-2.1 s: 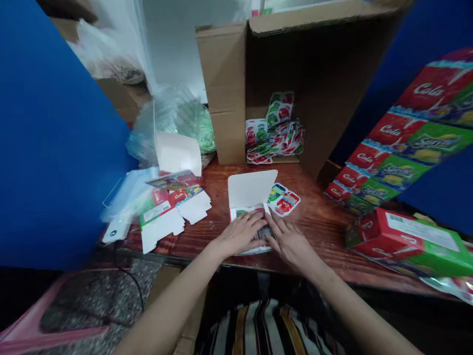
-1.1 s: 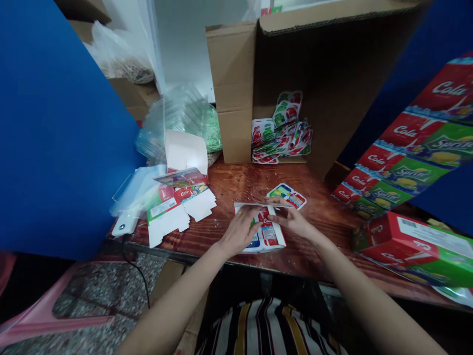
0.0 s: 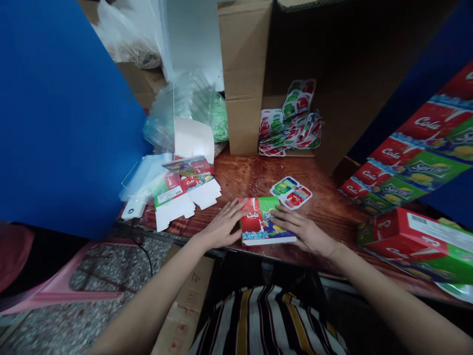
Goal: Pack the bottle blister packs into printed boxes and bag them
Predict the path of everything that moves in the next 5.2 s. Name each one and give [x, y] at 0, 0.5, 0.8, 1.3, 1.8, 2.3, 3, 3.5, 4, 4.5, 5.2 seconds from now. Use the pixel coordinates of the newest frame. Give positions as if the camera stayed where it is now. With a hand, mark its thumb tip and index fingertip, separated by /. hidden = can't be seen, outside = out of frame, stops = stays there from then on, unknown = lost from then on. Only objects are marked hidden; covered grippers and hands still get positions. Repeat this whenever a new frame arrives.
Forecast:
filled red and green Cola/Sprite box: [266, 221] [265, 224] [261, 222] [262, 221] [262, 222] [262, 220] [262, 221] [264, 223] [271, 229] [241, 217] [166, 202]
left hand: [242, 230]/[252, 213] [244, 241]/[251, 231] [251, 245]/[256, 231] [249, 244]/[258, 232] [255, 249]/[259, 235] [254, 242]/[266, 238] [258, 243]/[259, 242] [254, 229]/[242, 212] [259, 237]/[247, 214] [225, 215]/[216, 204] [159, 208]/[123, 189]
right hand: [282, 242]/[269, 222] [277, 252]/[265, 226] [275, 247]/[267, 225] [282, 247]/[269, 228] [287, 246]/[273, 236] [290, 250]/[277, 243] [280, 223]/[277, 214] [283, 226]/[279, 214] [289, 233]/[291, 217] [258, 219]/[259, 207] [211, 162]/[210, 166]

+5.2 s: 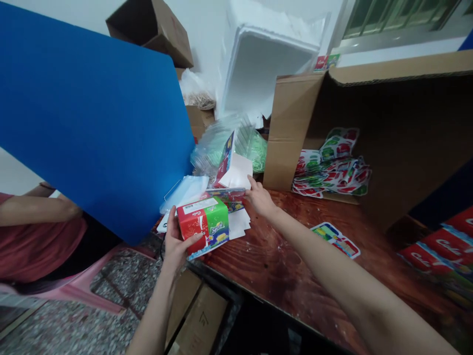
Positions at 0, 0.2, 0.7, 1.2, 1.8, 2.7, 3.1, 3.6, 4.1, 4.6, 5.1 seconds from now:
filled red and green Cola/Sprite box: [203, 226] [202, 210] stops
empty open printed box with white interior: [233, 172] [234, 168] [285, 155] [285, 221] [281, 205] [277, 202] [272, 199] [272, 204] stops
large stack of bottle blister packs: hidden hidden hidden hidden hidden hidden hidden [323, 266] [308, 277] [327, 278] [308, 276]
left hand: [200, 232]/[173, 206] [207, 219]/[179, 200] [211, 225]/[178, 214] [290, 256]/[286, 245] [283, 241]/[289, 229] [277, 238]/[285, 221] [276, 236]/[277, 219] [316, 279]/[321, 263] [309, 295]/[311, 278] [307, 261]/[308, 264] [310, 277]/[295, 269]
right hand: [248, 194]/[245, 196] [245, 191]/[245, 194] [289, 195]/[285, 193] [294, 263]/[287, 251] [341, 185]/[330, 175] [341, 194]/[334, 186] [350, 247]/[331, 229] [364, 263]/[350, 244] [369, 269]/[381, 248] [341, 278]/[349, 251] [316, 274]/[313, 257]

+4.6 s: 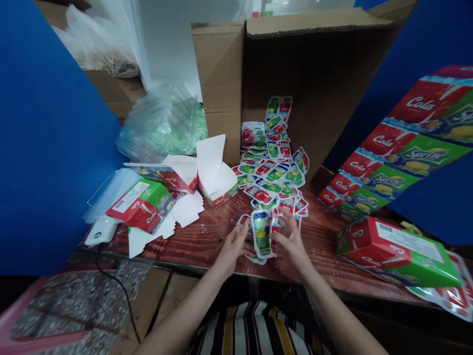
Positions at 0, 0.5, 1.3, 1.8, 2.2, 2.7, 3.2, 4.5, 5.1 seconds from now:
large stack of bottle blister packs: [265, 235] [253, 238] [250, 236] [253, 239] [255, 238] [254, 239] [251, 239] [250, 244] [251, 245]
left hand: [248, 227]/[252, 227] [251, 239]/[243, 235] [257, 253]/[260, 240] [244, 239]/[241, 234] [248, 245]/[253, 238] [241, 238]/[242, 227] [258, 253]/[258, 252] [243, 243]/[237, 225] [243, 245]/[238, 227]
right hand: [273, 232]/[279, 208] [259, 233]/[257, 220] [270, 203]/[265, 195] [268, 229]/[262, 223] [285, 191]/[283, 188] [309, 201]/[305, 204] [266, 208]/[266, 197] [247, 230]/[250, 210] [246, 238]/[253, 216]

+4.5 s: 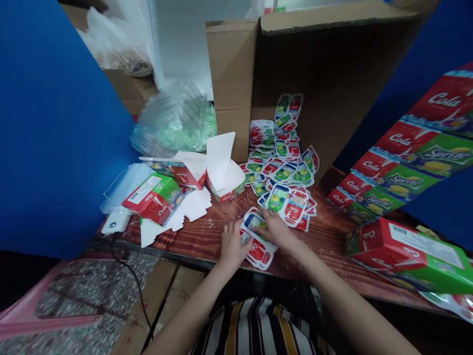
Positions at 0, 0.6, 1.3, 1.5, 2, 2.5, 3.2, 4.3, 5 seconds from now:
large stack of bottle blister packs: [257, 240] [258, 241] [260, 239] [260, 236] [255, 235] [233, 235] stops
small stack of bottle blister packs: hidden hidden hidden hidden hidden [283, 201] [279, 206] [277, 249] [278, 252]
left hand: [250, 239]/[244, 221] [250, 241]/[245, 222] [256, 243]/[251, 233] [256, 242]/[252, 230] [254, 238]/[249, 229] [235, 232]/[232, 228] stops
right hand: [254, 226]/[258, 207] [253, 234]/[260, 213] [262, 246]/[268, 232] [264, 244]/[268, 230] [265, 244]/[264, 227] [277, 211]/[281, 202] [291, 192]/[289, 193] [291, 233]/[292, 235] [281, 205]/[281, 202]

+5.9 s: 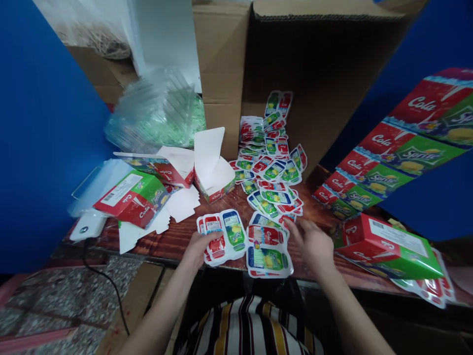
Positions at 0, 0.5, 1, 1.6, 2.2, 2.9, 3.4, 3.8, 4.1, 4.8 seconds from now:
small stack of bottle blister packs: [268, 249] [268, 249] [267, 255] [268, 255] [266, 253] [268, 252] [268, 252] [277, 226] [272, 228] [228, 229]
left hand: [224, 234]/[221, 230] [224, 234]/[221, 229] [224, 233]/[220, 229] [224, 234]/[220, 228] [223, 233]/[220, 228] [223, 233]/[220, 229] [223, 234]/[220, 229] [223, 234]/[220, 229] [224, 234]/[220, 229] [205, 215]/[220, 219]
right hand: [286, 222]/[292, 226] [297, 195]/[292, 195] [286, 258]/[295, 255] [274, 201]/[273, 200] [296, 275]/[286, 271] [264, 253]/[268, 221] [266, 252]/[265, 231] [278, 228]/[284, 209] [273, 234]/[275, 219] [230, 221]/[237, 213]

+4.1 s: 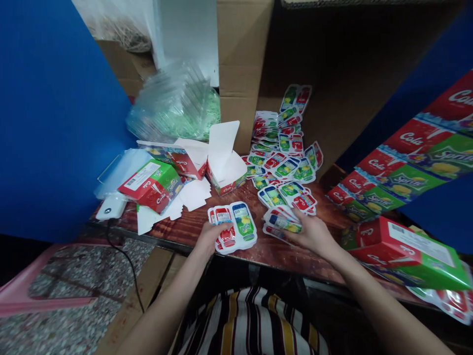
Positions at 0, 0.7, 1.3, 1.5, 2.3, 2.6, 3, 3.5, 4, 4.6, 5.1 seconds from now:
small stack of bottle blister packs: [283, 224] [238, 221] [238, 226] stops
few red and green bottle blister packs: [298, 196] [298, 196] [297, 195] [297, 199] [318, 180] [299, 196] [305, 199] [297, 198] [286, 198] [284, 197] [287, 194]
left hand: [235, 225]/[231, 221] [218, 205]/[231, 211] [237, 223]/[232, 218] stops
right hand: [284, 230]/[287, 215] [241, 213]/[248, 206] [281, 195]/[295, 185] [280, 207]/[293, 199] [324, 184]/[322, 178] [307, 211]/[300, 203] [309, 219]/[306, 202] [304, 209]/[295, 189] [275, 217]/[277, 202] [274, 211]/[276, 200] [284, 208]/[278, 194]

